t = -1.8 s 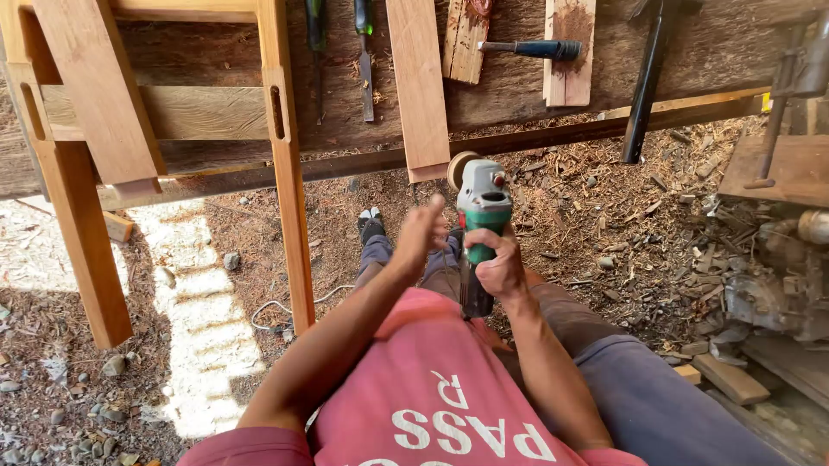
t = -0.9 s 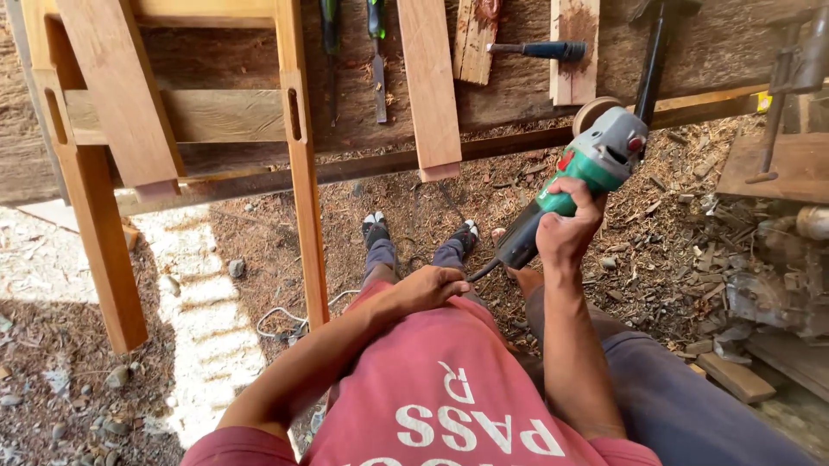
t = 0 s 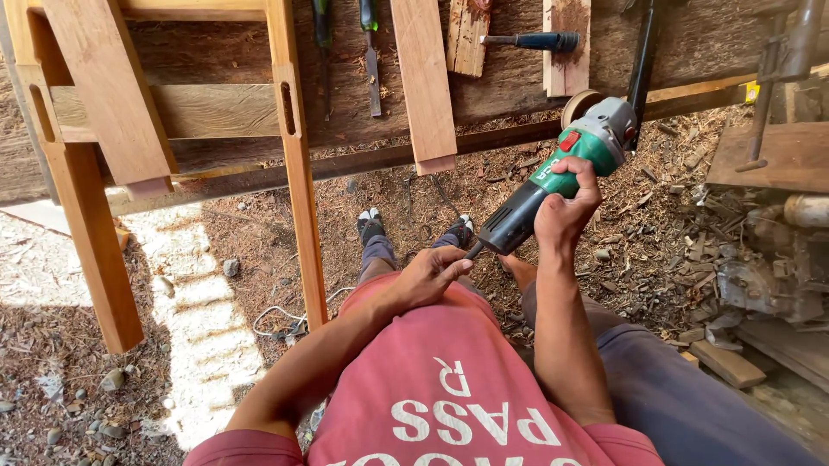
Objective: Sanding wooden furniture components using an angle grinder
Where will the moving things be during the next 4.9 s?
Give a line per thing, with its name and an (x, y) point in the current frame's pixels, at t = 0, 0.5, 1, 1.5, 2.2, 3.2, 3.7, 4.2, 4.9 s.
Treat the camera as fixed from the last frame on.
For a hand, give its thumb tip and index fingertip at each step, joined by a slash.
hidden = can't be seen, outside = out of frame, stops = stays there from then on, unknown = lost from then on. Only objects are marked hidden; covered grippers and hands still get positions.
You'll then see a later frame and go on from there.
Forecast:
green angle grinder with sanding disc: (567, 170) (557, 172) (526, 197) (510, 188) (492, 212) (465, 217) (503, 218) (481, 196) (445, 196)
left hand: (468, 262)/(471, 269) (460, 257)/(465, 252) (420, 249)/(419, 240) (432, 296)/(447, 285) (451, 240)/(451, 224) (455, 253)/(448, 208) (449, 185)/(430, 180) (402, 152)/(397, 152) (378, 142)/(410, 101)
right hand: (553, 194)/(551, 174) (546, 199)/(541, 174) (516, 217)/(502, 212) (493, 205)/(491, 203) (496, 247)/(473, 238) (469, 247)/(445, 240) (497, 242)/(484, 235) (483, 225)/(462, 217) (457, 224)/(433, 220)

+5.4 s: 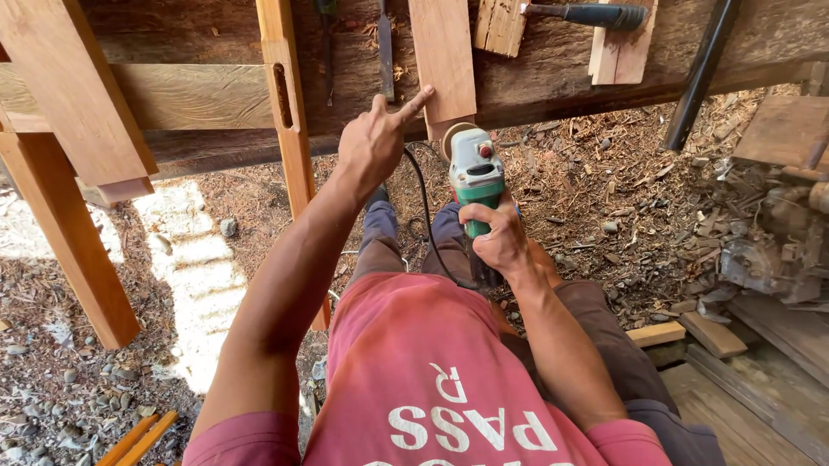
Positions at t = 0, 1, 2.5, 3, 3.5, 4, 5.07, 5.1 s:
green angle grinder with sanding disc: (479, 194) (480, 194) (470, 197) (483, 190) (492, 191) (474, 192) (503, 202) (504, 202)
left hand: (392, 121)/(425, 93) (383, 115)/(428, 87) (384, 113)/(428, 89) (384, 112)/(427, 87) (384, 114)/(427, 88) (381, 117)/(428, 89) (379, 234)/(389, 214) (382, 238)/(391, 218)
right hand: (483, 227)/(459, 221) (491, 230)/(462, 221) (470, 229)/(451, 223) (490, 226)/(463, 216) (491, 224)/(470, 215) (481, 226)/(455, 217) (504, 233)/(485, 230) (503, 232)/(484, 229)

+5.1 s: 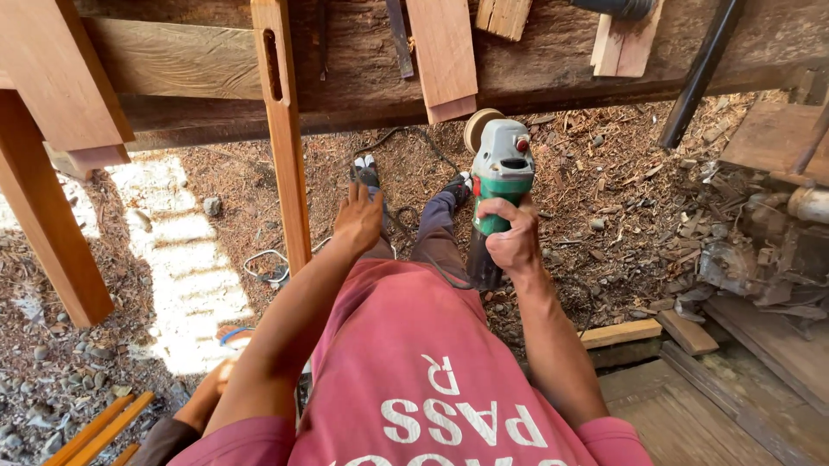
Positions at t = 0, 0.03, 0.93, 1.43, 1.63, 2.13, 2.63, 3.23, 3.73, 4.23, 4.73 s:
green angle grinder with sanding disc: (499, 190) (499, 190) (635, 192) (634, 187) (611, 186) (621, 209) (662, 173) (667, 173) (637, 185) (558, 194) (526, 196)
left hand: (370, 219)/(381, 198) (373, 223)/(382, 203) (452, 245)/(475, 196) (563, 278)/(555, 207) (545, 271)/(533, 208) (592, 354)/(571, 240) (520, 316)/(518, 321) (526, 282)/(530, 266) (492, 263)/(498, 249) (455, 278)/(447, 265) (430, 205)/(430, 205)
right hand: (498, 222)/(479, 218) (497, 221)/(478, 217) (588, 246)/(597, 203) (583, 220)/(586, 199) (561, 222)/(570, 193) (648, 266)/(646, 218) (690, 227)/(704, 183) (699, 168)/(686, 166) (662, 210)/(651, 188) (571, 234)/(557, 198) (516, 232)/(509, 224)

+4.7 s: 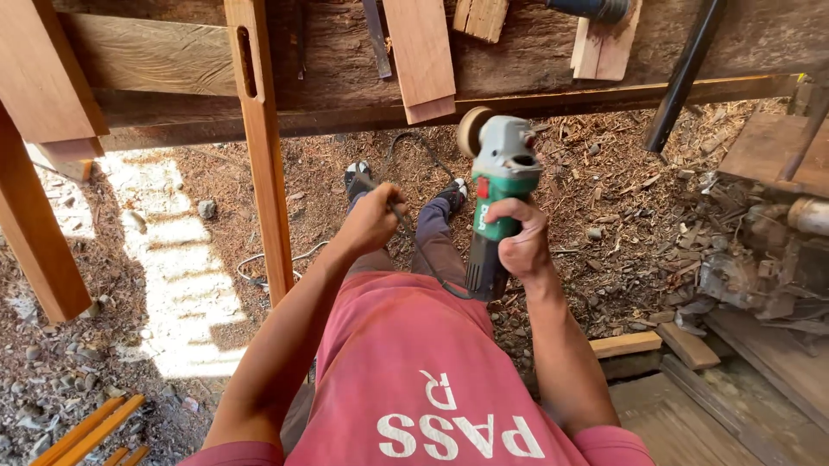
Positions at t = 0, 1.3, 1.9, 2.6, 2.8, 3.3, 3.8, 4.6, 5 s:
green angle grinder with sanding disc: (499, 197) (477, 174) (448, 179) (474, 175) (445, 182) (471, 174) (450, 179) (440, 178) (456, 172)
left hand: (407, 206)/(408, 206) (376, 137)/(363, 84) (369, 128)/(406, 68) (364, 128)/(403, 70) (368, 127)/(406, 70) (368, 121)/(406, 70) stops
right hand: (489, 233)/(481, 224) (478, 208)/(453, 199) (463, 220)/(432, 206) (473, 212)/(451, 201) (454, 220)/(427, 207) (472, 210)/(448, 200) (460, 220)/(432, 207) (455, 220)/(424, 208) (467, 211)/(438, 201)

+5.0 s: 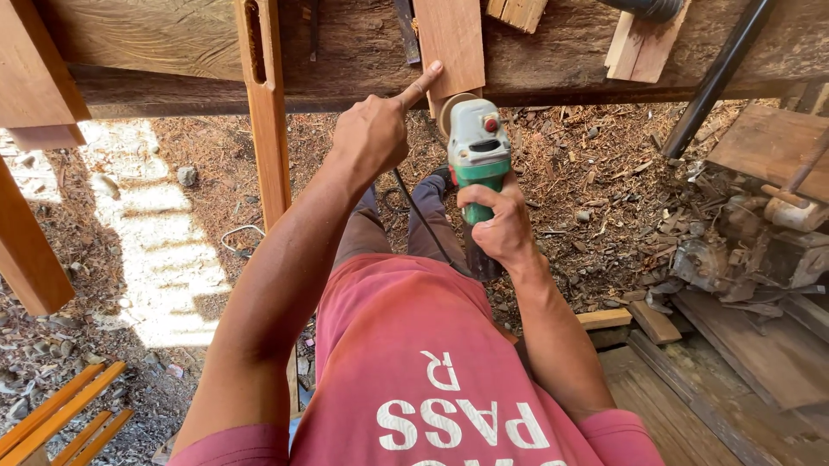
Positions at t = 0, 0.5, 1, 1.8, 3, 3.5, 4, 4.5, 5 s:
green angle grinder with sanding disc: (479, 175) (476, 178) (491, 173) (495, 174) (565, 227) (545, 236) (474, 217) (462, 201) (458, 202)
narrow wooden plank with tenon ends: (451, 49) (451, 49) (451, 49) (451, 49) (549, 18) (499, 12) (489, 29) stops
left hand: (384, 112)/(434, 61) (384, 113)/(433, 61) (379, 118)/(435, 61) (386, 113)/(436, 61) outside (429, 43)/(514, 30) (465, 46)/outside (461, 64)/outside (461, 63)/outside
right hand: (487, 215)/(458, 205) (477, 213)/(453, 207) (492, 213)/(468, 202) (486, 204)/(469, 198) (552, 265)/(537, 242) (535, 273)/(519, 251) (478, 256)/(455, 242) (466, 237)/(441, 224) (463, 240)/(440, 227)

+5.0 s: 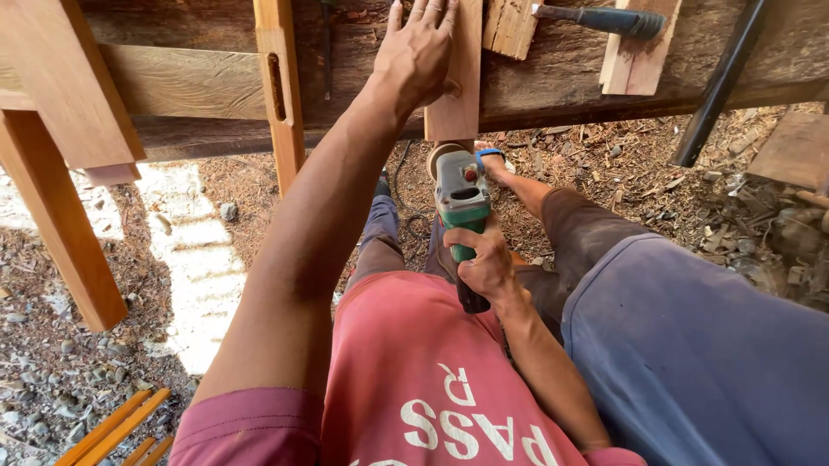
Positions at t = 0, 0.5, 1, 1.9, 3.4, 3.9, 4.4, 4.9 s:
green angle grinder with sanding disc: (464, 220) (480, 218) (469, 218) (468, 221) (461, 220) (511, 224) (527, 219) (536, 218)
narrow wooden plank with tenon ends: (453, 67) (453, 67) (453, 67) (453, 67) (453, 67) (453, 67) outside outside
left hand: (459, 93)/outside (463, 94)/outside (457, 92)/outside (457, 93)/outside (457, 97)/outside (461, 91)/(436, 16) (483, 124)/(414, 68) outside
right hand: (471, 256)/(446, 244) (481, 251)/(459, 238) (470, 250)/(448, 240) (470, 254)/(449, 243) (464, 251)/(441, 245) (510, 257)/(490, 240) (523, 249)/(503, 231) (537, 255)/(517, 231)

